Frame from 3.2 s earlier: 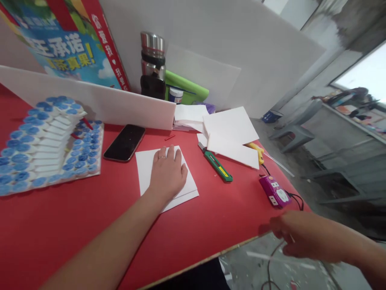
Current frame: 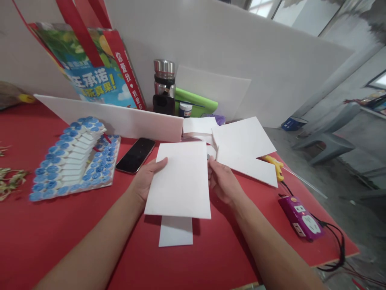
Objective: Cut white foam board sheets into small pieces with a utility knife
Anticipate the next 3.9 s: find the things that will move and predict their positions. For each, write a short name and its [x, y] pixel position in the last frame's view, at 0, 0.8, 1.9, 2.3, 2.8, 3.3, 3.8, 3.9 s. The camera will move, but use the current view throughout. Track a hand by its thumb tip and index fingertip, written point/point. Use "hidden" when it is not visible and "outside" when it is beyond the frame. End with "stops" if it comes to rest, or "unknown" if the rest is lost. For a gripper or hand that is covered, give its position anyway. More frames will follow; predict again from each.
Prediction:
large white foam board piece: [180, 179] [175, 181] [183, 173] [175, 154] [181, 170] [179, 175] stops
narrow white foam board piece: [176, 226] hidden [243, 180] [210, 185] [226, 190] [237, 192] [232, 191] [233, 192]
left hand: [167, 155]/[176, 155] [165, 162]/[175, 162] [165, 155]/[176, 155] [149, 152]/[166, 144] [148, 147]/[173, 150] [162, 164]/[168, 155] [164, 166]/[172, 160] [164, 166]/[173, 159]

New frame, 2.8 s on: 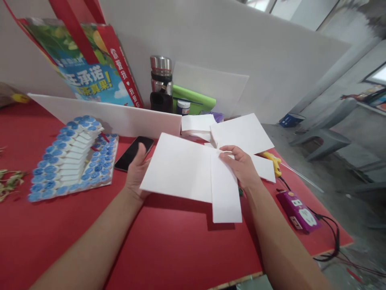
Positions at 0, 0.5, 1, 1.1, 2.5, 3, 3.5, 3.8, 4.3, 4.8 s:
large white foam board piece: [180, 168] [178, 172] [178, 172] [178, 173] [180, 178] [178, 166] [178, 155] [170, 160] [168, 161] [166, 160]
narrow white foam board piece: [225, 185] [236, 187] [230, 187] [232, 188] [235, 194] [236, 194] [229, 186] [218, 182] stops
left hand: [147, 145]/[172, 147] [161, 162]/[167, 153] [163, 163]/[171, 157] [164, 163]/[172, 157] [166, 162]/[172, 158] [157, 151]/[167, 148] [204, 178]/[207, 174] [196, 178]/[197, 170] [200, 190]/[198, 178] [206, 193]/[201, 181]
right hand: [219, 154]/[221, 150] [227, 157]/[226, 155] [223, 157]/[223, 155] [223, 157]/[223, 155] [220, 159]/[220, 158] [220, 157]/[221, 159] [223, 152]/[223, 153] [221, 154]/[221, 149] stops

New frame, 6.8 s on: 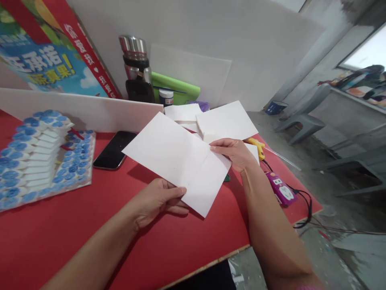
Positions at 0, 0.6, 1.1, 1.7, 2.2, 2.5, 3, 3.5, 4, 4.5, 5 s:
large white foam board piece: [166, 151] [169, 148] [169, 144] [209, 130] [184, 158] [181, 152] [181, 151] [182, 149] [181, 150] [182, 150] [181, 153]
narrow white foam board piece: [207, 182] [206, 179] [204, 176] [177, 163] [149, 156] [153, 168] stops
left hand: [191, 189]/[192, 193] [189, 191]/[191, 190] [186, 186]/[183, 186] [160, 173]/[150, 175] [146, 162]/[137, 166] [145, 162]/[139, 166] [145, 161]/[139, 166] [146, 160]/[140, 164] [147, 158]/[143, 163] stops
right hand: [211, 149]/[212, 145] [211, 147]/[213, 144] [211, 145]/[213, 142] [239, 132]/[239, 129] [218, 140]/[218, 138] [216, 140]/[217, 138] stops

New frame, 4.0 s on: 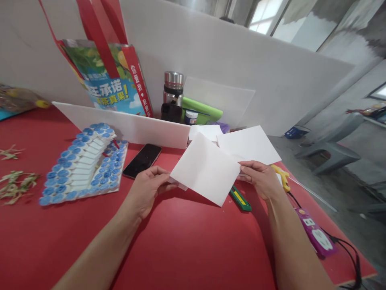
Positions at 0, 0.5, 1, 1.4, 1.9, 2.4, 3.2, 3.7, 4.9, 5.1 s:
large white foam board piece: [206, 168] [206, 169] [205, 172] [213, 185] [222, 213] [205, 217] [195, 212] [196, 201] stops
narrow white foam board piece: [180, 184] [182, 185] [180, 185] [187, 160] [193, 170] [170, 133] [170, 137] [192, 161] [197, 260] [192, 269]
left hand: [177, 173]/[171, 177] [177, 175]/[171, 177] [175, 174]/[170, 176] [174, 173]/[168, 175] [179, 177]/[173, 175] [158, 160]/[149, 159] [155, 161]/[148, 161] [170, 172]/[165, 172] [174, 251]/[167, 257] [171, 257]/[166, 265]
right hand: [240, 166]/[240, 165] [239, 166]/[240, 165] [240, 166]/[239, 162] [244, 163]/[242, 159] [235, 169]/[232, 163] [194, 169]/[186, 163] [210, 258]/[207, 199] [221, 210]/[220, 184] outside/[216, 236] outside/[211, 242]

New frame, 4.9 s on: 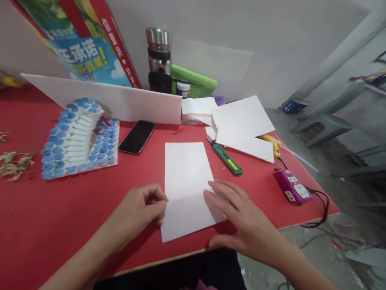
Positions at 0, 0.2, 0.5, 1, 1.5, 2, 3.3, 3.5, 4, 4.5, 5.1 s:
narrow white foam board piece: [193, 214] [190, 222] [191, 219] [193, 214] [193, 211] [193, 212] [199, 208] stops
left hand: [171, 204]/[165, 209] [169, 210]/[165, 216] [172, 209]/[169, 207] [175, 235]/[167, 197] [176, 228]/[170, 201] [175, 228]/[168, 202] [188, 229]/[184, 194] [200, 232]/[188, 196] [208, 221]/[200, 195] [209, 220]/[199, 193] [211, 219]/[200, 193]
right hand: [211, 236]/[207, 192] [207, 233]/[204, 198] [207, 233]/[205, 201] [207, 234]/[208, 194] [208, 225]/[204, 181] [208, 221]/[204, 180] [208, 219]/[202, 182] [207, 218]/[202, 182] [214, 217]/[210, 176] [221, 223]/[217, 190] [220, 220]/[218, 193]

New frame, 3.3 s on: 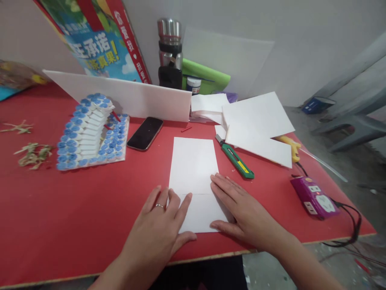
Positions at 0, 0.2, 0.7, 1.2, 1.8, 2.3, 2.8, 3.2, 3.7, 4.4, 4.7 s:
narrow white foam board piece: [198, 213] [198, 213] [198, 213] [198, 213] [198, 213] [198, 213] [198, 213] [198, 213] [204, 212] [187, 160] [181, 159]
left hand: [192, 230]/[188, 194] [204, 236]/[193, 196] [212, 225]/[206, 196] [214, 224]/[205, 194] [216, 223]/[205, 194] [215, 222]/[205, 194] [212, 222]/[206, 195] [216, 222]/[205, 194] [213, 225]/[205, 195] [168, 129]/[167, 128] [174, 135]/[172, 136]
right hand: [212, 222]/[208, 183] [212, 222]/[208, 183] [220, 222]/[217, 178] [227, 229]/[224, 193] [226, 225]/[225, 196] [226, 192]/[227, 195] [226, 192]/[227, 195] [232, 187]/[233, 191] [223, 236]/[223, 195] [209, 180]/[213, 152] [200, 178]/[203, 151]

